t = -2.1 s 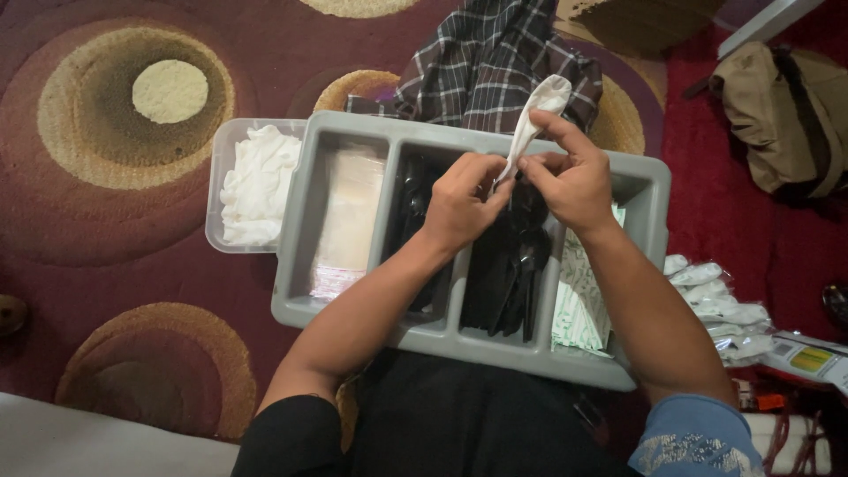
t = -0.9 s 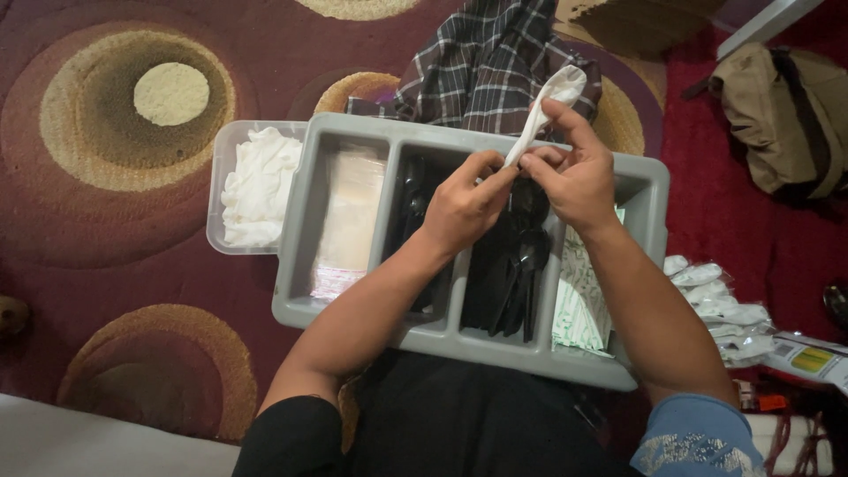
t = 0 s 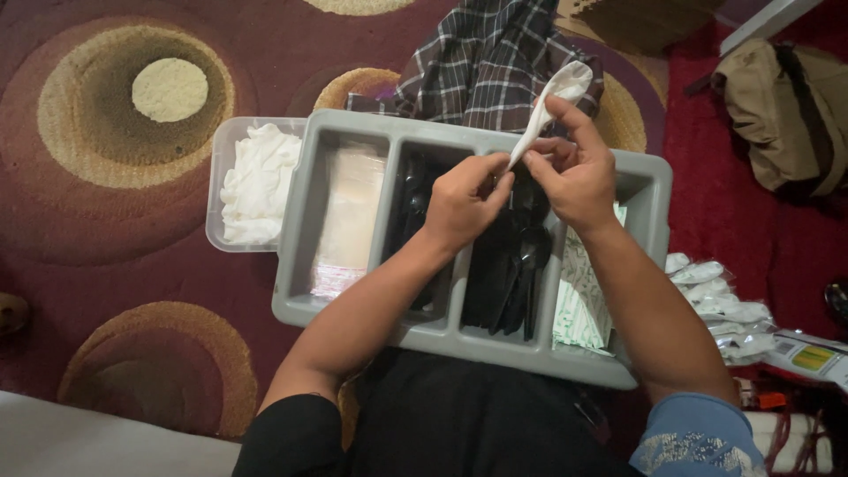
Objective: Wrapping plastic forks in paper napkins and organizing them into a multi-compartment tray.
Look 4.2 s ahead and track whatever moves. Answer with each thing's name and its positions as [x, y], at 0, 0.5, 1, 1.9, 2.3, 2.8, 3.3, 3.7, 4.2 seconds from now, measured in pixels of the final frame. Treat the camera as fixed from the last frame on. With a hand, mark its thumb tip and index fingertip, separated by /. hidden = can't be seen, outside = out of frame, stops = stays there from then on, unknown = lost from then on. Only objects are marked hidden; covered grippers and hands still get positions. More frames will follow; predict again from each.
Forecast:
napkin-wrapped plastic cutlery: [541, 117] [535, 117] [546, 116] [653, 102] [691, 84] [627, 88] [545, 123] [546, 120] [537, 119]
left hand: [511, 173]/[508, 157] [501, 166]/[503, 156] [516, 177]/[514, 165] [580, 225]/[572, 226] [598, 240]/[590, 237] [524, 153]/[527, 141] [525, 162]/[526, 144] [528, 161]/[527, 148] [518, 153]/[516, 144]
right hand: [529, 157]/[551, 101] [522, 162]/[546, 103] [523, 162]/[560, 97] [664, 105]/[730, 79] [665, 110]/[749, 55] [596, 138]/[648, 64] [535, 175]/[553, 105] stops

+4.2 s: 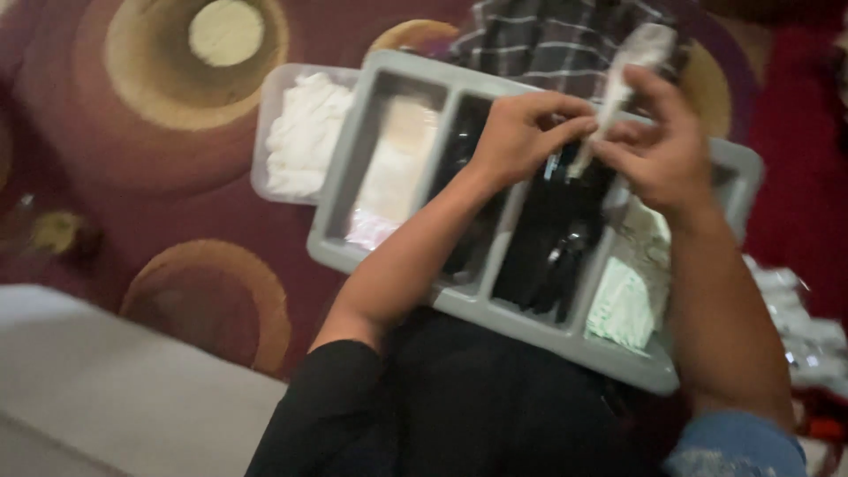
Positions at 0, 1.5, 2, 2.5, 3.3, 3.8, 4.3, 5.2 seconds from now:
napkin-wrapped plastic cutlery: [613, 93] [633, 105] [615, 117] [617, 113] [688, 81] [628, 108] [564, 169] [568, 167]
green and white toothpick packet: [591, 143] [606, 154] [590, 174] [589, 167] [636, 136] [604, 166] [568, 208] [573, 198]
clear plastic sleeve: hidden [413, 90] [568, 132] [570, 182] [624, 127] [527, 78] [509, 63] [550, 93]
left hand: [587, 128]/[587, 118] [412, 75]/[413, 63] [583, 103]/[576, 92] [562, 121]/[556, 95] [586, 204]/[595, 191] [536, 111]/[529, 99] [527, 102]/[518, 88] [564, 134]/[560, 106]
right hand: [606, 154]/[633, 77] [619, 168]/[647, 85] [592, 179]/[634, 86] [591, 176]/[633, 82] [642, 146]/[719, 57] [615, 174]/[641, 86] [577, 217]/[556, 152] [578, 206]/[574, 144]

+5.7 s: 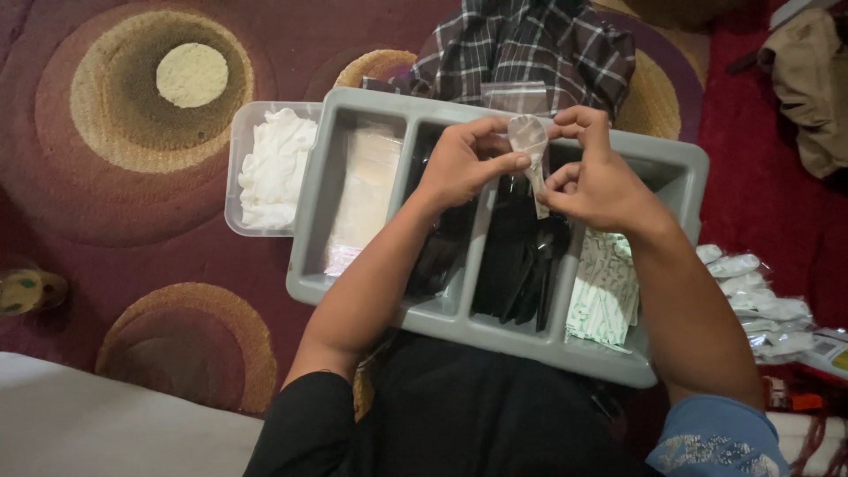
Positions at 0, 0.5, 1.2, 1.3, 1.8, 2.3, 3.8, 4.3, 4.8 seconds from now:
napkin-wrapped plastic cutlery: [534, 164] [531, 152] [471, 105] [472, 105] [482, 99] [483, 86] [484, 98] [462, 96] [534, 138]
green and white toothpick packet: [538, 188] [534, 185] [496, 134] [498, 135] [504, 131] [501, 113] [504, 125] [482, 123] [531, 181]
clear plastic sleeve: [519, 114] [513, 81] [423, 61] [425, 62] [460, 74] [472, 75] [484, 104] [470, 115] [529, 157]
left hand: [527, 165]/[525, 130] [536, 168]/[521, 156] [479, 111]/[466, 103] [478, 111]/[466, 107] [514, 127]/[498, 123] [524, 146]/[509, 135] [516, 133]/[503, 147] [487, 122]/[479, 129] [536, 189]/[528, 183]
right hand: [544, 193]/[563, 122] [543, 191]/[565, 111] [522, 169]/[518, 169] [522, 175]/[521, 172] [524, 168]/[523, 171] [524, 161]/[533, 161] [519, 165]/[527, 151] [529, 184]/[529, 186] [560, 158]/[535, 129]

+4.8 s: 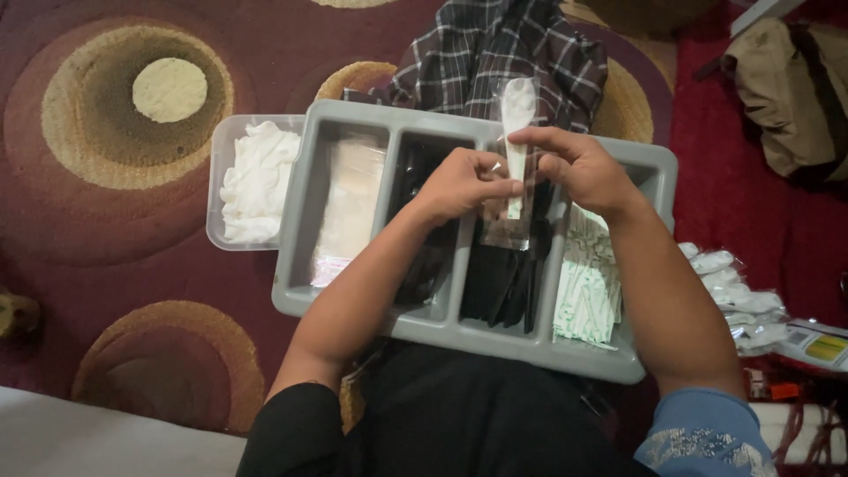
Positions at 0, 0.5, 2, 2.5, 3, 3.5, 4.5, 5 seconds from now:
napkin-wrapped plastic cutlery: [517, 143] [556, 105] [510, 171] [513, 171] [702, 119] [745, 299] [735, 285] [736, 282]
green and white toothpick packet: [515, 186] [538, 149] [528, 209] [534, 211] hidden hidden hidden hidden
clear plastic sleeve: [513, 162] [550, 120] [515, 190] [516, 191] [696, 132] [737, 302] [726, 290] [725, 287]
left hand: [521, 193]/[513, 187] [510, 191]/[509, 186] [457, 113]/[466, 124] [443, 107]/[452, 121] [472, 161]/[470, 133] [470, 155]/[470, 131] [470, 155]/[472, 130] [473, 150]/[474, 124]
right hand: [542, 162]/[518, 135] [555, 133]/[558, 94] [515, 195]/[509, 171] [517, 197]/[510, 172] [724, 129]/[724, 95] [730, 305]/[753, 286] [725, 291]/[760, 276] [721, 291]/[749, 283]

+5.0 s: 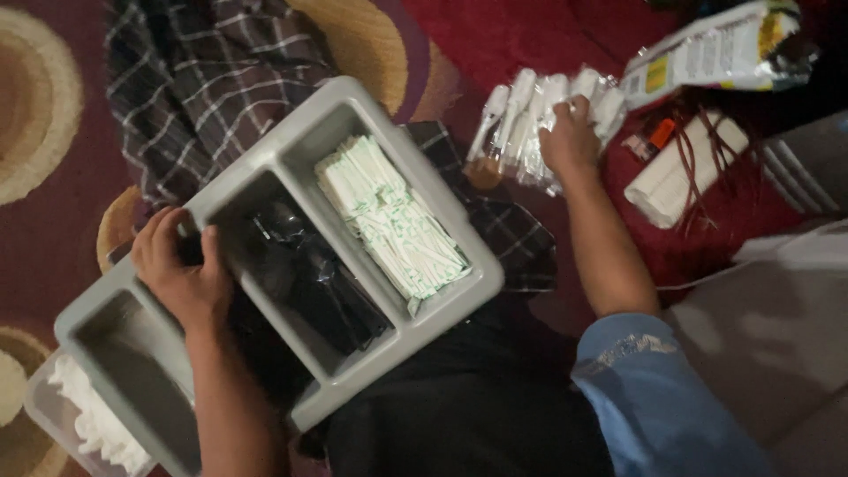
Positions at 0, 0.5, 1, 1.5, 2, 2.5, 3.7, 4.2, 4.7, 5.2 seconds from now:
gray four-compartment tray: [262, 305] [258, 318] [333, 272] [282, 305] [281, 305] [276, 302] [270, 312] [280, 314] [285, 307] [279, 301]
left hand: [213, 231]/[185, 212] [212, 238]/[154, 213] [345, 446]/[332, 445] [343, 438]/[326, 441] [348, 446]/[324, 441] [331, 441]/[329, 442] [343, 468]/[340, 420] [337, 424]/[334, 413] outside [57, 388]/[42, 382]
right hand: [546, 134]/[560, 109] [456, 121]/[436, 69] [281, 174]/[274, 139] [216, 214]/[209, 177] [207, 215]/[206, 176] [211, 211]/[207, 173] [205, 215]/[205, 178] [223, 213]/[206, 179] [230, 207]/[218, 179] [229, 200]/[219, 170]

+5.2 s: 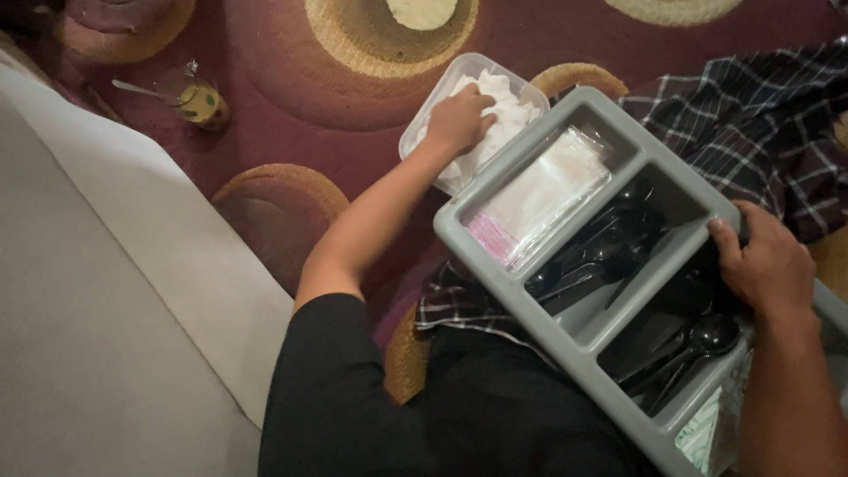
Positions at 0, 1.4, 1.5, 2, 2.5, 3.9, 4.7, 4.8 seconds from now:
gray four-compartment tray: [649, 291] [677, 299] stops
white paper napkin: [480, 111] [767, 251] [786, 261] [845, 240] outside [758, 229] [819, 254] [842, 252]
left hand: [490, 118]/[491, 106] [761, 201]/[762, 194] [777, 236]/[779, 194] [774, 262]/[786, 252] [778, 241]/[803, 238] [738, 209]/[744, 212] [784, 233]/[762, 252] [789, 243]/[772, 260]
right hand: [722, 224]/[739, 206] [755, 257]/[787, 228] [789, 243]/[804, 234] outside outside [807, 256]/[844, 226] outside outside

